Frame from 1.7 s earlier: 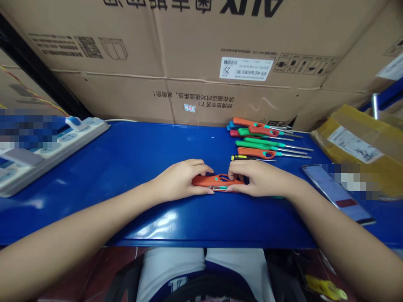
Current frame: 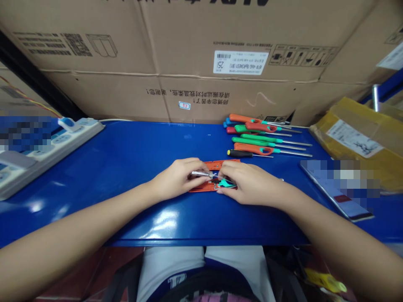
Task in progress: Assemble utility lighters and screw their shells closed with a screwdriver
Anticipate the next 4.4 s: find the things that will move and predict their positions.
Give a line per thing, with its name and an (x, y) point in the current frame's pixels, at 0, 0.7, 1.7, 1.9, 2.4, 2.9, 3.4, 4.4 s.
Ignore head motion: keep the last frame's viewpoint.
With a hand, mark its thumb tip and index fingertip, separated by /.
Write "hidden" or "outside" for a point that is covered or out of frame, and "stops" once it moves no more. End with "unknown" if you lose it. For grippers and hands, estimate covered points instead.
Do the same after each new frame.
green lighter trigger: (224, 183) (229, 176) (234, 181) (236, 183) (237, 182) (228, 180) (226, 177) (234, 152)
left hand: (209, 179)/(209, 176) (210, 179)/(213, 176) (210, 182)/(211, 178) (209, 179)/(211, 175) (214, 195)/(211, 181) (205, 200)/(208, 190) (202, 173)/(209, 168) (210, 197)/(208, 192)
right hand: (219, 191)/(222, 184) (219, 177)/(223, 185) (224, 186)/(226, 184) (225, 184)/(227, 185) (224, 179)/(227, 180) (226, 172)/(222, 168) (231, 180)/(232, 175) (235, 157)/(237, 153)

